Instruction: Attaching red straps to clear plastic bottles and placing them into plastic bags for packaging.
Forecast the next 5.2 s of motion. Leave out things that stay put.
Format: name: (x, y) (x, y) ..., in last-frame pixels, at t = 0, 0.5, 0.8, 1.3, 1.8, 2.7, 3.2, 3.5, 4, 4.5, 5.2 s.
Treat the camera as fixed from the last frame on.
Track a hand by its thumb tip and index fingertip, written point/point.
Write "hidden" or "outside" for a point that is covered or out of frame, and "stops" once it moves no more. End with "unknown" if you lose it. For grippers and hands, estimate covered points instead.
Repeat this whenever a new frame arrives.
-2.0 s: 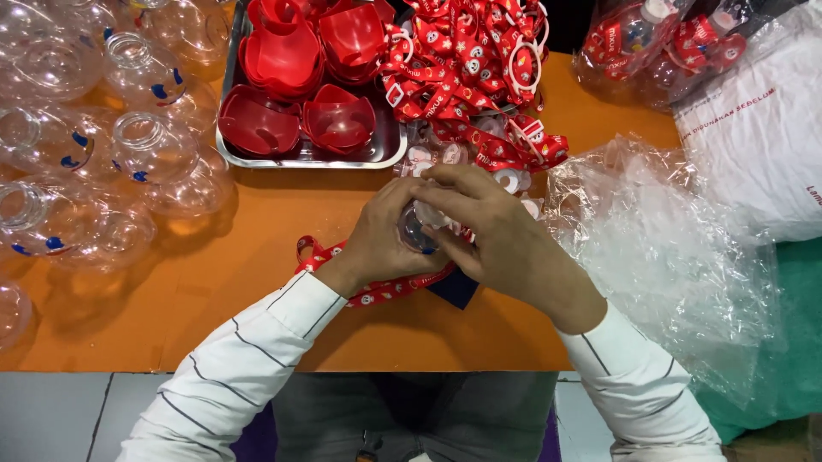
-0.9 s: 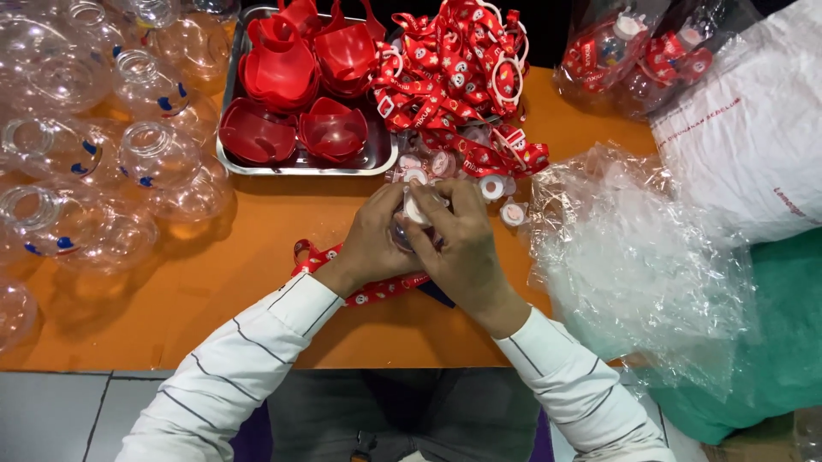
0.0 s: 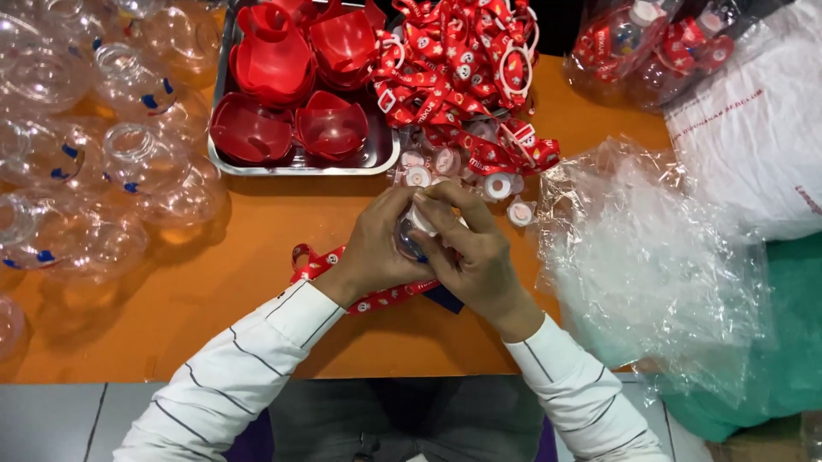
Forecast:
clear plastic bottle with red shell: (414, 237) (419, 237) (412, 237) (411, 238) (414, 238) (430, 248) stops
white crown-shaped bottle cap: (424, 216) (430, 218) (422, 218) (422, 218) (427, 220) (437, 220) (439, 222) (444, 219) (435, 220) stops
left hand: (445, 259)/(433, 203) (443, 258)/(433, 201) (441, 257)/(433, 202) (446, 258)/(434, 205) (450, 264)/(432, 210) (440, 241)/(442, 202) (446, 242)/(440, 205) (450, 251)/(439, 187) (442, 239)/(436, 199) (441, 243)/(442, 199) (435, 268)/(436, 189)
right hand: (415, 229)/(414, 195) (416, 237)/(417, 193) (416, 229)/(404, 203) (413, 229)/(409, 203) (415, 236)/(416, 198) (458, 231)/(454, 191) (463, 231)/(455, 194) (475, 242)/(472, 185) (407, 268)/(472, 176) (403, 267)/(471, 180) (405, 290)/(466, 185)

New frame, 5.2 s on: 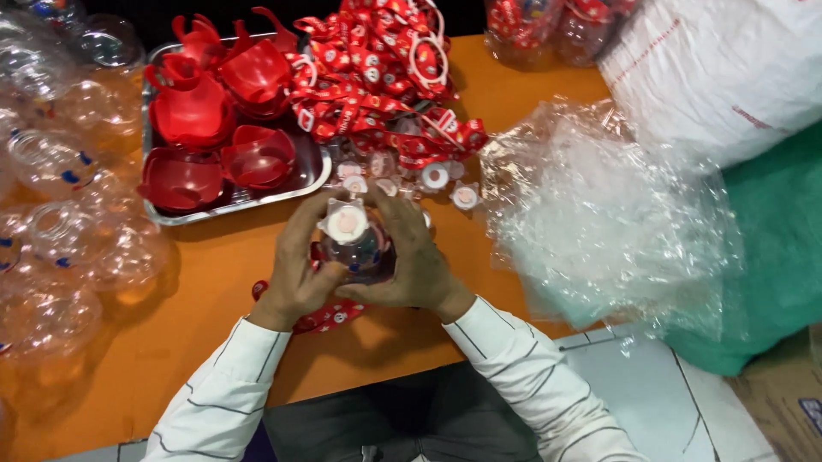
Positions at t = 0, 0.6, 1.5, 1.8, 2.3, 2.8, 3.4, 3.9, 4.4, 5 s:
clear plastic bag: hidden hidden hidden hidden hidden hidden hidden (606, 198) (601, 182) (320, 363)
left hand: (348, 270)/(346, 194) (268, 287)/(297, 210) (268, 330)/(258, 323) (273, 331)/(261, 321) (273, 332)/(264, 323) (272, 333)/(266, 324) (276, 339)/(271, 325) (275, 338)/(269, 326) (276, 340)/(273, 330) outside/(302, 329)
right hand: (337, 296)/(369, 184) (431, 261)/(435, 237) (609, 237)/(620, 210) (634, 223)/(621, 209) (600, 228)/(622, 243) (579, 213)/(577, 223) (582, 202)/(571, 208) (588, 193)/(599, 178) (644, 157)/(641, 144) (405, 373)/(407, 378)

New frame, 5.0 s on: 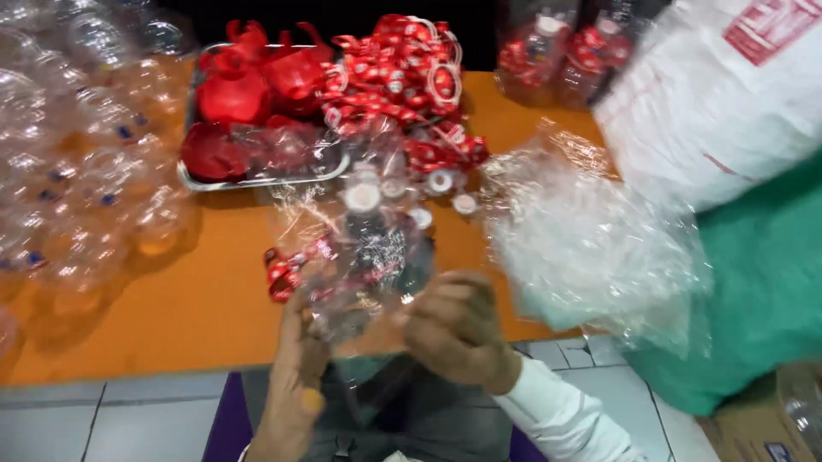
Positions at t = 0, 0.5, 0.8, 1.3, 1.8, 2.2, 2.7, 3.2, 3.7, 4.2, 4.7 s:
clear plastic bottle with red shell: (380, 244) (380, 244) (366, 228) (500, 228) (403, 266) (417, 271) (473, 247) (458, 276) (380, 347) (369, 343) (371, 338)
white crown-shaped bottle cap: (362, 196) (362, 196) (361, 206) (611, 242) (510, 308) hidden hidden hidden hidden hidden hidden
red printed strap: (295, 267) (295, 267) (314, 275) (470, 254) (399, 341) (413, 355) (401, 335) (417, 359) (428, 333) (418, 306) (418, 343)
clear plastic bag: (353, 250) (209, 286) (218, 276) (277, 251) (277, 251) (277, 251) (277, 251) (280, 257) (268, 254) (264, 245) (281, 249)
left hand: (311, 383)/(316, 276) (232, 341)/(213, 297) (234, 320)/(211, 290) (268, 308)/(200, 270) (379, 318)/(349, 210) (425, 325)/(387, 195) (370, 295)/(351, 239) (311, 334)/(293, 283) (298, 293)/(297, 286) (318, 285)/(314, 279) (331, 293)/(330, 285)
right hand: (403, 320)/(405, 319) (350, 248)/(395, 184) (337, 238)/(354, 198) (582, 253)/(588, 209) (488, 324)/(502, 269) (453, 342)/(466, 245) (452, 307)/(459, 242) (468, 321)/(462, 260) (391, 386)/(366, 282) (374, 385)/(358, 273) (372, 376)/(360, 279)

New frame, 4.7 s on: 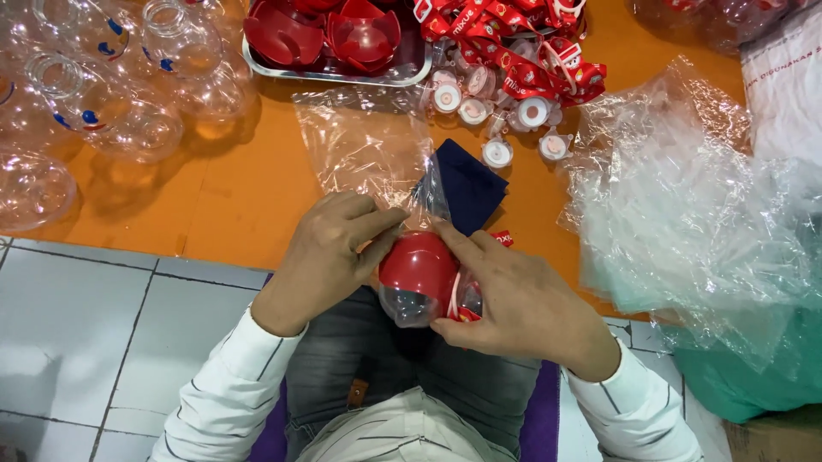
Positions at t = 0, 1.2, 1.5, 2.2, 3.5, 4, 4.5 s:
clear plastic bottle with red shell: (428, 280) (444, 243) (441, 236) (418, 229) (415, 235) (402, 241) (401, 230)
red printed strap: (470, 293) (447, 316) (446, 310) (408, 302) (391, 318) (390, 317) (393, 306)
clear plastic bag: (372, 167) (419, 118) (419, 110) (382, 115) (313, 137) (309, 137) (317, 131)
left hand: (401, 226)/(401, 217) (382, 239)/(380, 223) (388, 238)/(380, 217) (373, 244)/(357, 225) (369, 286)/(380, 171) (354, 279)/(369, 157) (340, 264)/(358, 148)
right hand: (429, 323)/(433, 216) (434, 290)/(472, 190) (427, 280)/(483, 188) (395, 273)/(477, 208) (406, 301)/(462, 198) (391, 321)/(459, 202) (388, 303)/(455, 203)

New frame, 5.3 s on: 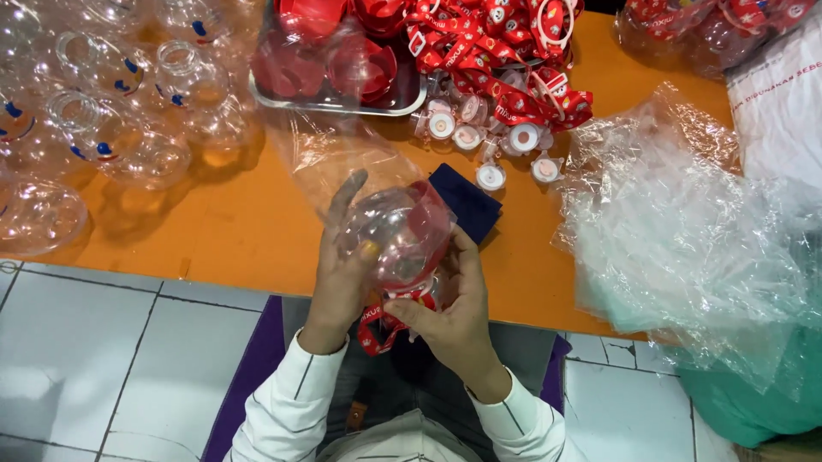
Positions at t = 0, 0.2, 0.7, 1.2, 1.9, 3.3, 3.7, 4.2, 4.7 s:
clear plastic bottle with red shell: (397, 244) (400, 242) (419, 244) (385, 245) (384, 233) (429, 202) (420, 209) (395, 196) (400, 199)
white crown-shaped bottle cap: hidden hidden hidden hidden hidden (487, 188) (441, 147) (373, 131) (389, 137)
red printed strap: (383, 327) (387, 317) (393, 337) (394, 327) (405, 306) (457, 261) (447, 250) (393, 231) (400, 234)
clear plastic bag: (347, 148) (362, 142) (367, 141) (344, 149) (340, 162) (402, 216) (405, 232) (404, 221) (409, 220)
left hand: (374, 243)/(360, 180) (399, 250)/(365, 173) (416, 275)/(383, 179) (340, 256)/(340, 151) (377, 259)/(355, 193) (458, 248)/(391, 127) (436, 238)/(409, 155) (402, 221)/(373, 148) (406, 209)/(392, 144)
right hand: (387, 306)/(439, 221) (381, 308)/(448, 218) (380, 311)/(454, 222) (384, 335)/(474, 214) (394, 308)/(424, 230) (463, 222)/(450, 176) (425, 175)/(418, 154) (449, 185)/(441, 96) (438, 191)/(427, 141)

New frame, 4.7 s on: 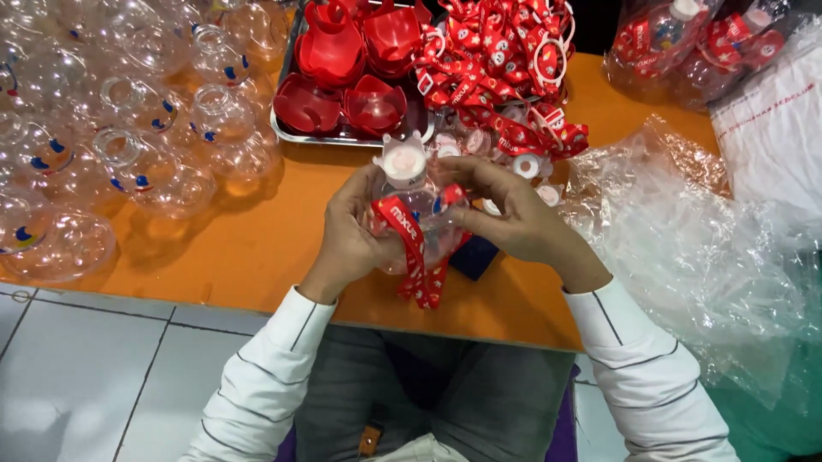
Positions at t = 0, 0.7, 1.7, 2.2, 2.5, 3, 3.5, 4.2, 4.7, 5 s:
clear plastic bottle with red shell: (414, 218) (418, 212) (414, 203) (404, 198) (406, 201) (419, 208) (438, 208) (445, 199) (446, 209) (450, 198)
white crown-shaped bottle cap: (403, 162) (401, 164) (393, 143) (376, 134) (380, 140) (421, 144) (457, 160) (477, 209) (492, 246) (502, 269)
red printed strap: (414, 250) (426, 257) (414, 252) (407, 255) (415, 261) (401, 267) (424, 250) (477, 276) (468, 272) (450, 268)
clear plastic bag: (421, 237) (425, 234) (418, 231) (419, 227) (419, 231) (417, 243) (399, 236) (411, 131) (429, 138) (442, 132)
left hand: (419, 227)/(407, 168) (427, 233)/(405, 167) (426, 203)/(412, 157) (408, 185)/(401, 153) (432, 215)/(410, 161) (438, 217)/(438, 165) (447, 235)/(462, 143) (433, 227)/(393, 167) (387, 240)/(376, 152) (406, 240)/(350, 182)
right hand: (449, 211)/(438, 165) (458, 179)/(450, 169) (450, 184)/(448, 174) (444, 200)/(447, 185) (440, 181)/(441, 177) (441, 183)/(449, 108) (466, 191)/(467, 135) (493, 253)/(507, 229) (464, 284)/(513, 259) (471, 272)/(509, 268)

